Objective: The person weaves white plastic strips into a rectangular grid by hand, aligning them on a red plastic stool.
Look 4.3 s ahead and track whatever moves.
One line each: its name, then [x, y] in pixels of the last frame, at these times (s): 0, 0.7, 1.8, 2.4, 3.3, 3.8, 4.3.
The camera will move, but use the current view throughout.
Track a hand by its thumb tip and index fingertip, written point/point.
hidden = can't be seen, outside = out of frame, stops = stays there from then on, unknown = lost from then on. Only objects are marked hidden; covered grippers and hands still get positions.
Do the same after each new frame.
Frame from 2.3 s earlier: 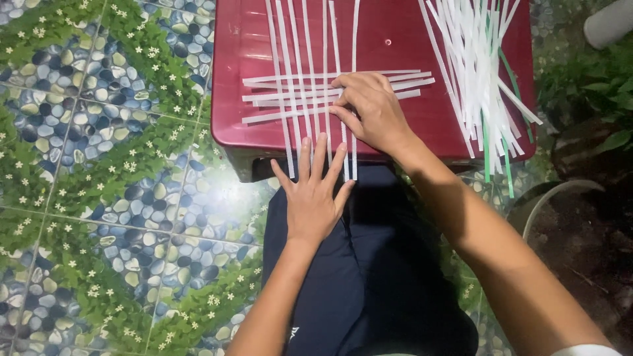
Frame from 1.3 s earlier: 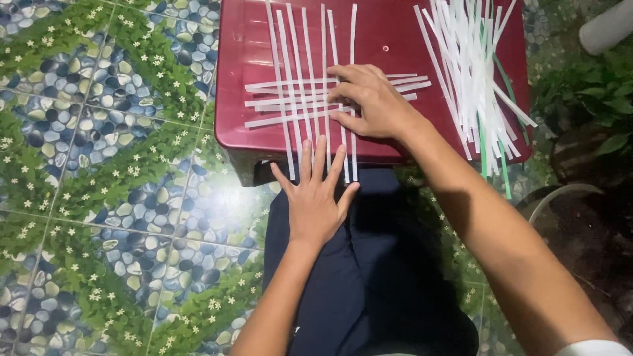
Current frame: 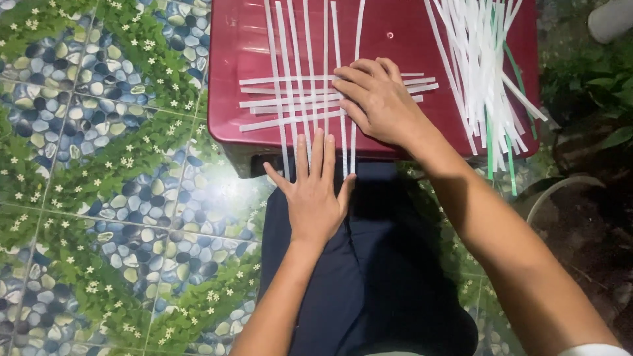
right hand: [340, 101]/[333, 81] [332, 118]/[326, 87] [336, 106]/[331, 78] [353, 81]/[343, 70] [391, 71]/[386, 64] [386, 74]/[385, 74] [393, 71]/[392, 83]

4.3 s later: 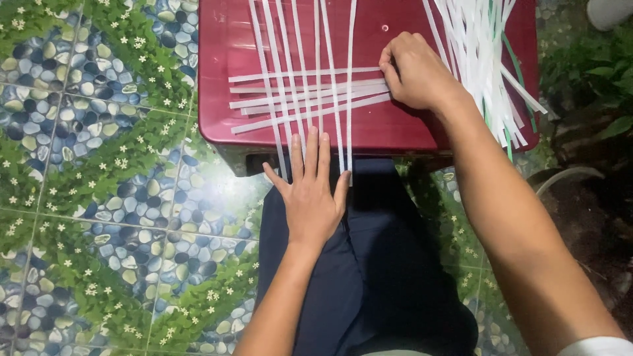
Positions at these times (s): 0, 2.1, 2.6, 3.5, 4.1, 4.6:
white plastic strip: [323, 72] [451, 27] [425, 80] [398, 75] stops
left hand: [349, 171]/[326, 133] [334, 103]/[317, 67] [338, 104]/[314, 66] [339, 105]/[307, 65] stops
right hand: [389, 64]/[388, 77] [440, 18]/[437, 25] [370, 69]/[361, 77] [353, 72]/[351, 79] stops

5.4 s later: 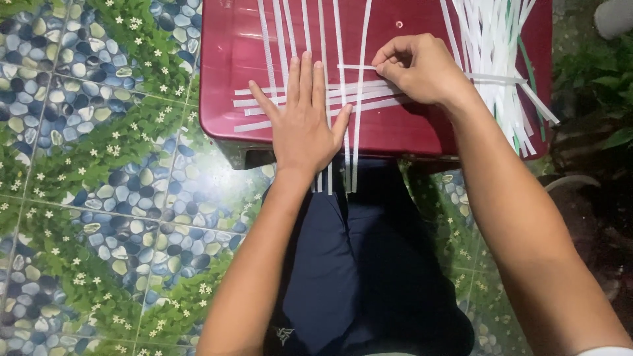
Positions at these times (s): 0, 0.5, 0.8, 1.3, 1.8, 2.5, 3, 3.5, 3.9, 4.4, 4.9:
white plastic strip: [432, 73] [469, 65] [474, 72] [471, 75] [464, 72] [467, 71] [492, 68] [442, 74] [438, 75] [426, 72] [450, 62]
right hand: [379, 65]/[374, 70] [410, 57]/[404, 60] [419, 62]/[410, 67] [421, 68]/[408, 72] [406, 72]/[394, 76] [411, 70]/[398, 72] [430, 59]/[418, 63] [393, 67]/[387, 70] [387, 68]/[383, 71] [377, 72]/[379, 60] [381, 64]/[378, 70]

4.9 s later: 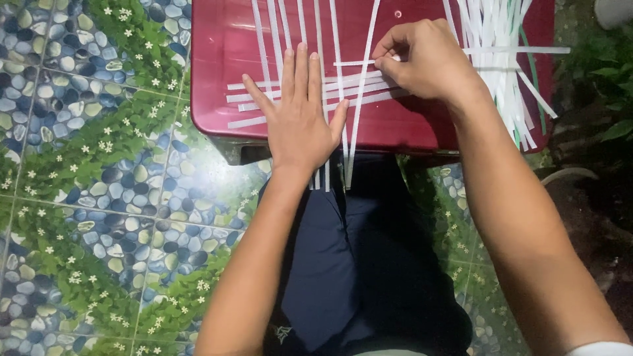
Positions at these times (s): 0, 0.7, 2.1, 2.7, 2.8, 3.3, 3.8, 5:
white plastic strip: [452, 53] [458, 44] [412, 56] [407, 57] [406, 54] [408, 57] [408, 59] [372, 49]
white plastic strip: [361, 87] [361, 87] [363, 83] [360, 75] [360, 73] [362, 72] [362, 70] [372, 85]
left hand: [347, 98]/[316, 50] [347, 97]/[315, 49] [349, 98]/[311, 49] [349, 93]/[305, 47] [349, 95]/[302, 48] [347, 93]/[290, 58] [329, 97]/[299, 64] [322, 99]/[299, 69]
right hand: [380, 56]/[377, 62] [379, 57]/[375, 59] [366, 52]/[359, 51] [360, 55]/[365, 50] [357, 54]/[364, 47] [367, 52]/[358, 47] [363, 57]/[363, 44] [333, 23]/outside

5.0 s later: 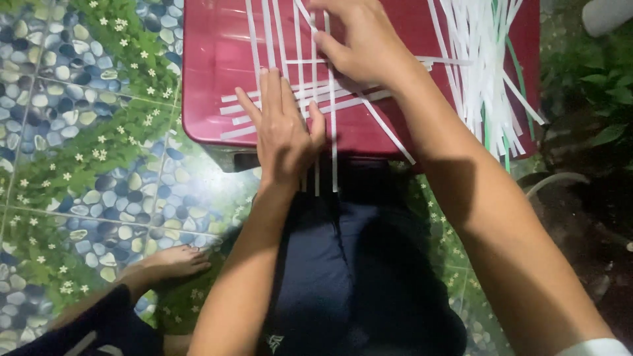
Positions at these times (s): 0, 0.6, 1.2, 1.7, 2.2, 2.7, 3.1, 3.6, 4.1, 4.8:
white plastic strip: [380, 59] [380, 59] [380, 59] [380, 59] [380, 59] [380, 59] [380, 59] [380, 59] [365, 59] [363, 59]
white plastic strip: [358, 94] [346, 76] [340, 73] [341, 73] [344, 73] [344, 75] [340, 71] stops
right hand: [318, 34]/[314, 9] [278, 8]/[297, 20] [272, 30]/[297, 35] [275, 22]/[284, 36] [279, 25]/[299, 28] [294, 53]/[262, 17] [286, 56]/[265, 7] [375, 33]/[370, 7] [383, 59]/[380, 55] [377, 58]/[374, 55]

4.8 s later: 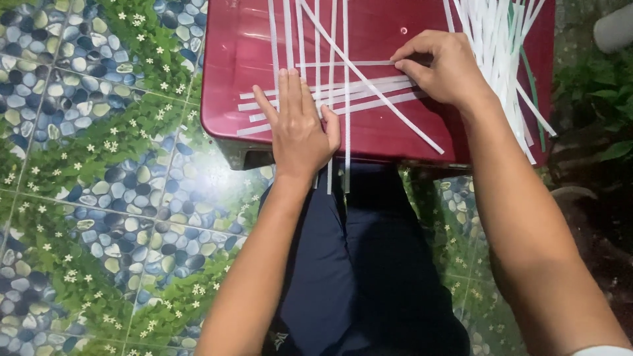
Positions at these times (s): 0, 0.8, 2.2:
white plastic strip: [387, 62] [378, 57] [374, 54]
right hand: [396, 62]/[393, 60] [393, 54]/[391, 51] [391, 50]/[386, 54]

